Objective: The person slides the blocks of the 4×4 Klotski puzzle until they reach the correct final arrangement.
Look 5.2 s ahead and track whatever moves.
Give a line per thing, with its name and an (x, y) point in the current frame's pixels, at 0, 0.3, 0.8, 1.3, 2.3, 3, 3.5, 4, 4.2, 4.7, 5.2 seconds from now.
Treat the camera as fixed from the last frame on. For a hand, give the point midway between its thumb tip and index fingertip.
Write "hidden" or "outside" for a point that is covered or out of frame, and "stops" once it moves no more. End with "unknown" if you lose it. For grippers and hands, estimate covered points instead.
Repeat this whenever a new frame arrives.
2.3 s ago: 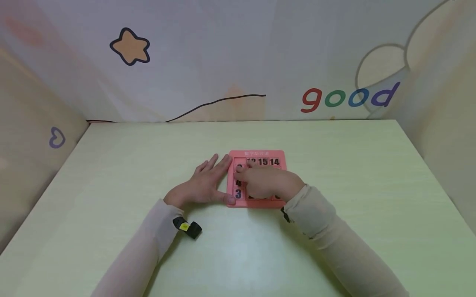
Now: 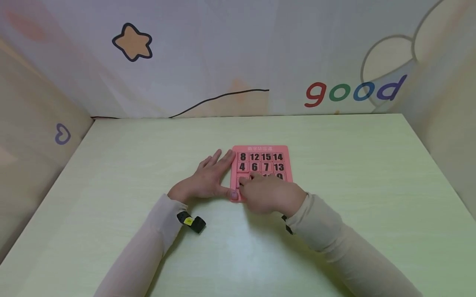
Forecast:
pink number 2 tile: hidden hidden (254, 191) (242, 191) stops
pink number 5 tile: hidden hidden hidden hidden hidden (280, 189) (268, 189) stops
pink number 9 tile: (280, 177) (280, 177) (280, 177) (280, 177) (280, 177) (280, 177) (280, 177) (280, 179) (281, 190) hidden hidden
pink number 13 tile: (279, 167) (279, 167) (279, 167) (279, 167) (279, 167) (279, 167) (279, 167) (279, 167) (279, 167) (279, 169) (280, 179)
right hand: (246, 192) (246, 188) (260, 198) (252, 198) (262, 197) (287, 200) (273, 198) (282, 194) (284, 203) (276, 180) (278, 199)

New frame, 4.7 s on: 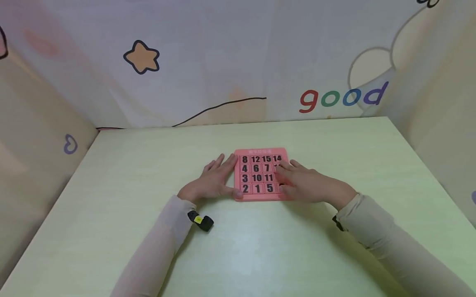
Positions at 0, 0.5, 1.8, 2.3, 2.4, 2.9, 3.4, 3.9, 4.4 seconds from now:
pink number 13 tile: (279, 168) (280, 178) (281, 179) (281, 179) (281, 179) (281, 179) (281, 179) (281, 179) hidden
pink number 14 tile: (277, 158) (277, 158) (279, 169) (280, 169) (280, 169) (280, 169) (280, 169) (280, 169) hidden
pink number 15 tile: (266, 159) (266, 159) (266, 159) (266, 159) (266, 159) (268, 158) (269, 159) (278, 159) hidden
right hand: (277, 179) (279, 196) (270, 176) (269, 171) (274, 171) (264, 169) (269, 166) (280, 166) (261, 163)

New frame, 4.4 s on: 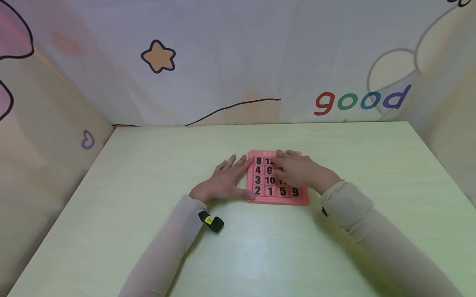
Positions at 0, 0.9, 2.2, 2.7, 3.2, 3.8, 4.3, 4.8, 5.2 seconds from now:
pink number 8 tile: (259, 161) (259, 161) (269, 161) stops
pink number 3 tile: (258, 180) (258, 180) (258, 180) (258, 179) (258, 176) (258, 177) (258, 170) stops
pink number 2 tile: (257, 191) (257, 191) (257, 191) (257, 191) (257, 191) (257, 191) (257, 191) (258, 188) (257, 179)
pink number 12 tile: (270, 161) hidden hidden (280, 161) stops
right hand: (273, 165) (265, 166) (261, 168) (264, 185) (263, 179) (263, 188) (262, 185) (265, 199) (268, 194)

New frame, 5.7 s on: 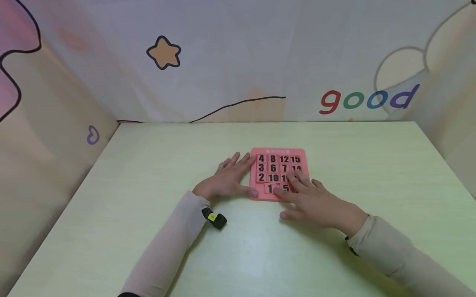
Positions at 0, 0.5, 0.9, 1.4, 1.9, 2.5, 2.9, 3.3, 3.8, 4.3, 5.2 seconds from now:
pink number 1 tile: (270, 188) (260, 188) stops
pink number 5 tile: (286, 188) (285, 188) (281, 188) (273, 189) stops
pink number 9 tile: (298, 189) (298, 189) (298, 189) (297, 189) (296, 189) (286, 189) stops
pink number 13 tile: hidden hidden (297, 179) (297, 179) (297, 179) (297, 179) (297, 184) (298, 189) stops
pink number 14 tile: (296, 169) (296, 169) (296, 169) (296, 169) (296, 169) (296, 169) (296, 169) (295, 169) (297, 179) hidden hidden
pink number 15 tile: (295, 159) (295, 159) (295, 159) (295, 159) (295, 159) (295, 159) (295, 159) (295, 159) (296, 160) (296, 169) (295, 169)
pink number 12 tile: (284, 159) (284, 159) (284, 159) (284, 159) (284, 159) (284, 159) (284, 159) (284, 159) (284, 159) (284, 159) (295, 158)
right hand: (276, 200) (277, 197) (283, 197) (278, 198) (296, 198) (287, 197) (288, 195) (283, 184) (283, 177) (281, 183) (286, 171)

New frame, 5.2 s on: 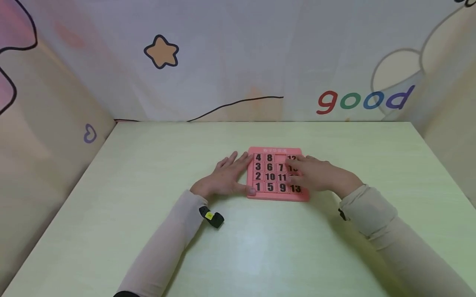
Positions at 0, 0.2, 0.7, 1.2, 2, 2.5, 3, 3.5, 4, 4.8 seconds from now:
pink number 8 tile: (269, 158) (269, 157) (281, 158) stops
pink number 4 tile: (258, 157) (258, 157) (258, 157) (259, 157) (269, 158) stops
pink number 1 tile: (258, 186) (258, 186) (258, 186) (258, 186) (258, 186) (258, 186) (258, 186) (258, 186) (259, 186) (258, 176)
right hand: (284, 170) (276, 164) (282, 168) (265, 163) (262, 170) (262, 165) (264, 184) (265, 173) (267, 189) (268, 187)

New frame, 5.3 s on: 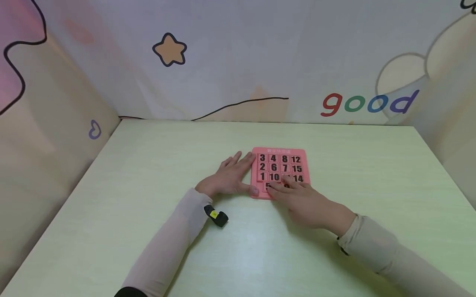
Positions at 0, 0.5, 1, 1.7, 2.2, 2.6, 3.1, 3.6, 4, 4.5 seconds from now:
pink number 9 tile: hidden (285, 187) (277, 187) stops
pink number 13 tile: hidden hidden hidden (298, 188) (287, 187) stops
right hand: (277, 194) (287, 193) (286, 195) (302, 195) (287, 195) (298, 187) (298, 189) (300, 194) (293, 183) (292, 188)

